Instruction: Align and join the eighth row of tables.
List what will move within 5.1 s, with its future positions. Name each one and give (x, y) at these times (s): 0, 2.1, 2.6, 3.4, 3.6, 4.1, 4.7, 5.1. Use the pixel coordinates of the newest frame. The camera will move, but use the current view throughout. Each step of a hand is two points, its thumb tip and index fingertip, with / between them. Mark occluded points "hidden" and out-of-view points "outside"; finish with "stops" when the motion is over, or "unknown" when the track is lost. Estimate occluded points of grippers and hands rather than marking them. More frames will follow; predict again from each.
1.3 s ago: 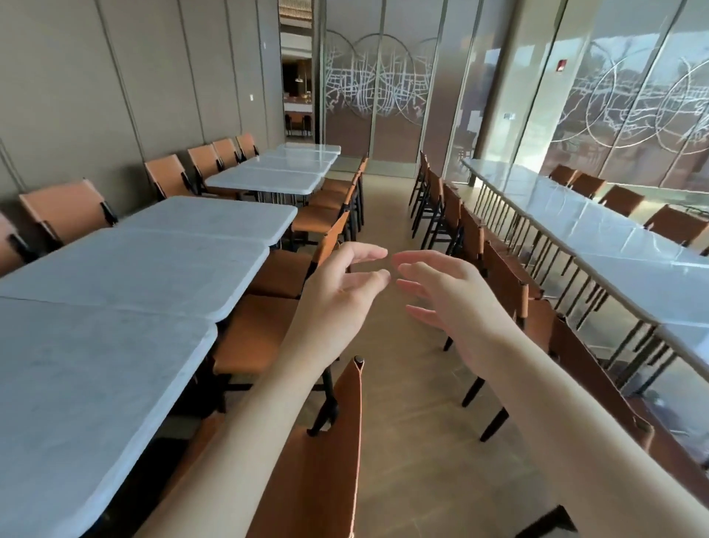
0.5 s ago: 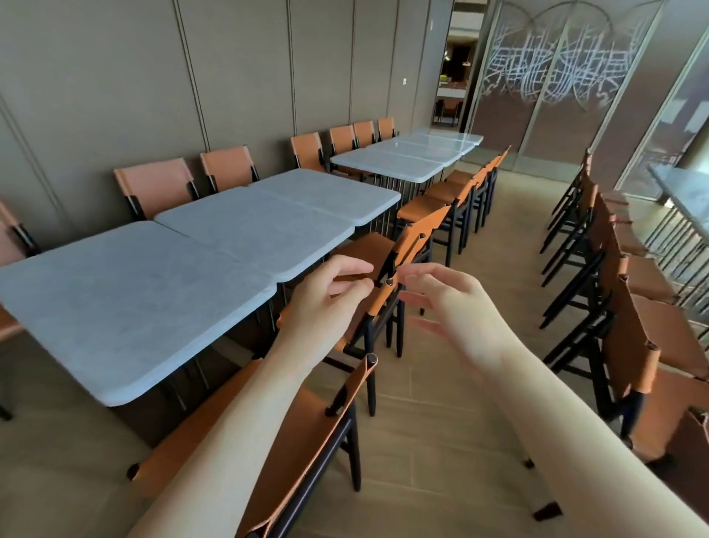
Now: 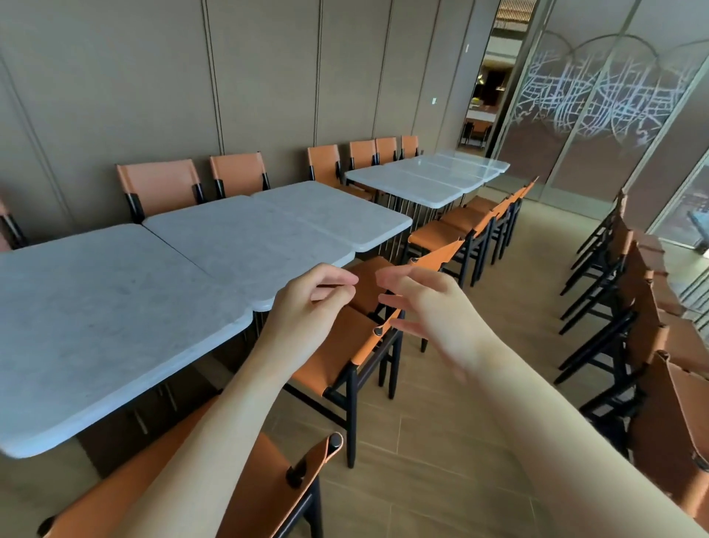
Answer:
grey marble-top table: (94, 316) (156, 286) (155, 287) (155, 290) (152, 295) (148, 305) (140, 312) (135, 313)
left hand: (349, 287)/(362, 282) (200, 310)/(185, 298) (200, 309)/(185, 298) (200, 345)/(186, 321) (184, 369)/(170, 329) (180, 369)/(170, 330) (180, 367)/(170, 329) (183, 362)/(167, 330)

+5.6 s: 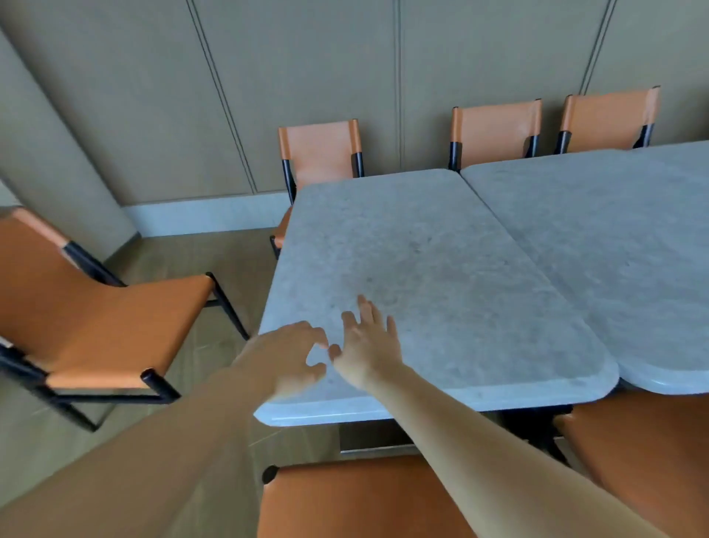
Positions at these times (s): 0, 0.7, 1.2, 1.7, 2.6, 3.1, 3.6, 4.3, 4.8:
grey marble-top table: (415, 266) (350, 275) (367, 269) (374, 244) (394, 255) (401, 251) (408, 252) (399, 263) (399, 263)
left hand: (327, 360)/(331, 342) (212, 330)/(233, 297) (288, 258)/(305, 243) (291, 219)/(299, 207) (321, 197)/(321, 191) (323, 196)/(322, 189) (324, 196)/(323, 190) (307, 134)/(313, 128) outside
right hand: (331, 343)/(347, 310) (261, 326)/(302, 306) (257, 349)/(303, 337) (325, 207)/(350, 201) (347, 204)/(374, 207) (350, 202)/(377, 206) (352, 204)/(378, 208) (306, 209)/(316, 213) outside

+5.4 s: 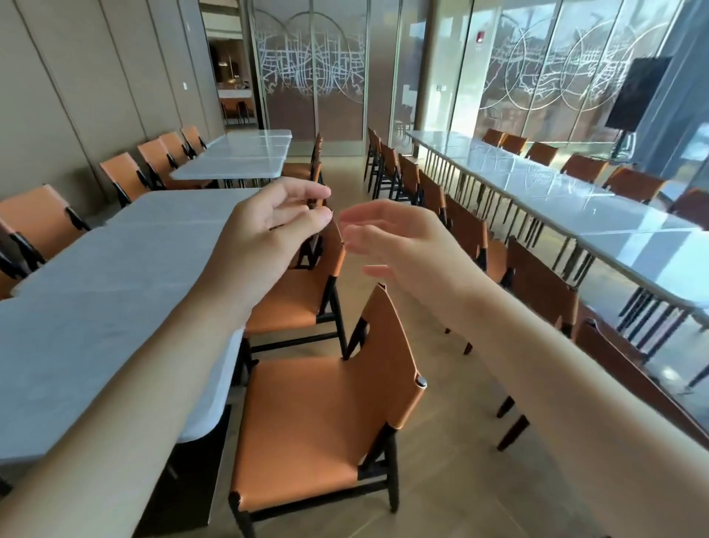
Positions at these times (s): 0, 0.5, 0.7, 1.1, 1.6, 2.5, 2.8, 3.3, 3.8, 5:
grey marble-top table: (89, 355) (89, 355) (89, 355) (89, 355) (89, 355) (89, 355) (89, 355) (89, 355) (89, 355) (137, 320)
left hand: (331, 207)/(336, 192) (474, 215)/(485, 213) (449, 214)/(458, 213) (419, 172)/(424, 171) (416, 152)/(419, 149) (355, 162)/(359, 162) (324, 168)/(327, 169) (305, 181)/(305, 183) (266, 244)/(270, 251) (229, 312)/(236, 323)
right hand: (347, 229)/(338, 219) (513, 201)/(499, 195) (489, 196)/(478, 193) (441, 163)/(432, 163) (433, 136)/(426, 136) (361, 137)/(358, 139) (323, 138)/(321, 140) (289, 155)/(287, 158) (271, 232)/(271, 237) (236, 289)/(243, 296)

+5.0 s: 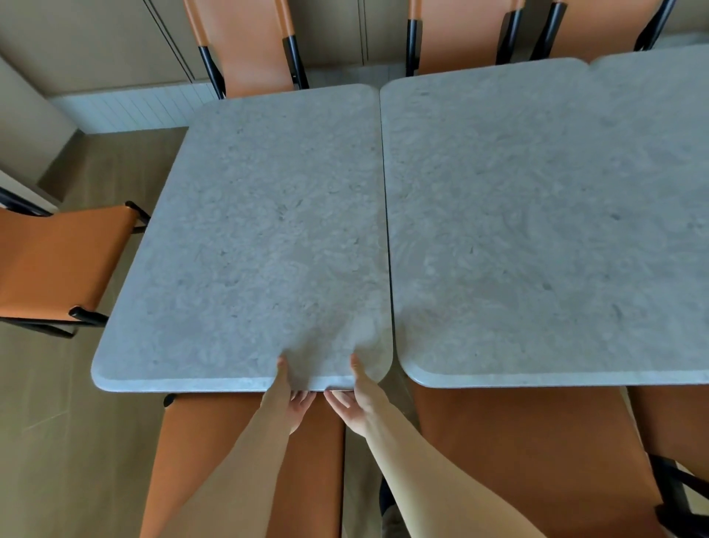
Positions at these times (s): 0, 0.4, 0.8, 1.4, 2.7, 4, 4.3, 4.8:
grey marble-top table: (271, 227) (272, 233) (268, 234) (269, 231) (376, 174) stops
grey marble-top table: (670, 166) (670, 166) (670, 166) (670, 166) (670, 166) (670, 166) (670, 166) outside
left hand: (288, 353)/(301, 366) (288, 355)/(298, 369) (290, 356)/(302, 369) (308, 365)/(304, 370) unknown
right hand: (345, 354)/(339, 372) (347, 357)/(342, 371) (346, 358)/(340, 369) (398, 384)/(392, 387) unknown

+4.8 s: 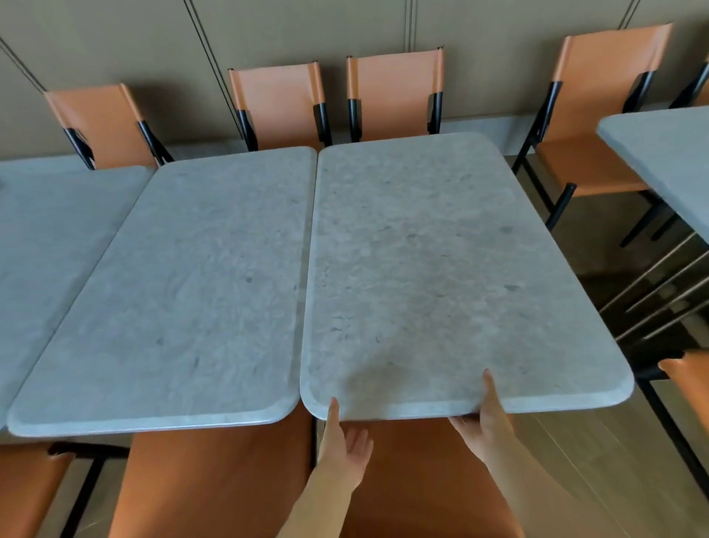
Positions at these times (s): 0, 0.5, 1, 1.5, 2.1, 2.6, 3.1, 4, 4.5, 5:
grey marble-top table: (432, 261) (433, 258) (432, 241) stops
left hand: (343, 394)/(350, 414) (348, 402)/(363, 414) (463, 331)/(474, 308) unknown
right hand: (476, 369)/(463, 380) (478, 388)/(467, 391) (524, 354)/(501, 349) unknown

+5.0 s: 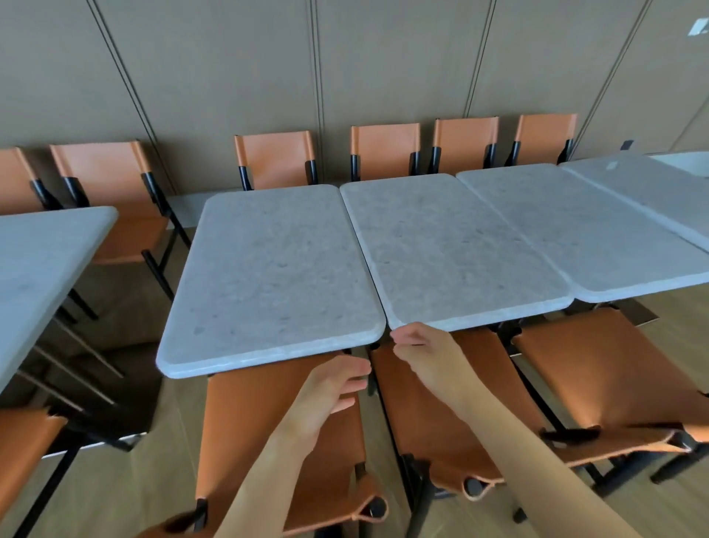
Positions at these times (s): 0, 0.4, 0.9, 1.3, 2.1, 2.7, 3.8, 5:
grey marble-top table: (275, 268) (275, 268) (279, 276) (279, 273) (275, 278) (271, 278) (263, 285) (262, 272)
left hand: (363, 365)/(376, 365) (303, 340)/(305, 322) (252, 381)/(281, 336) (252, 377)/(280, 336) (239, 383)/(264, 333) (243, 360)/(251, 327) (308, 327)/(296, 304) (303, 317)/(292, 297)
right hand: (397, 348)/(387, 336) (344, 339)/(340, 313) (313, 361)/(312, 318) (316, 363)/(315, 321) (337, 361)/(324, 323) (330, 355)/(317, 316) (360, 320)/(366, 313) (360, 320)/(355, 310)

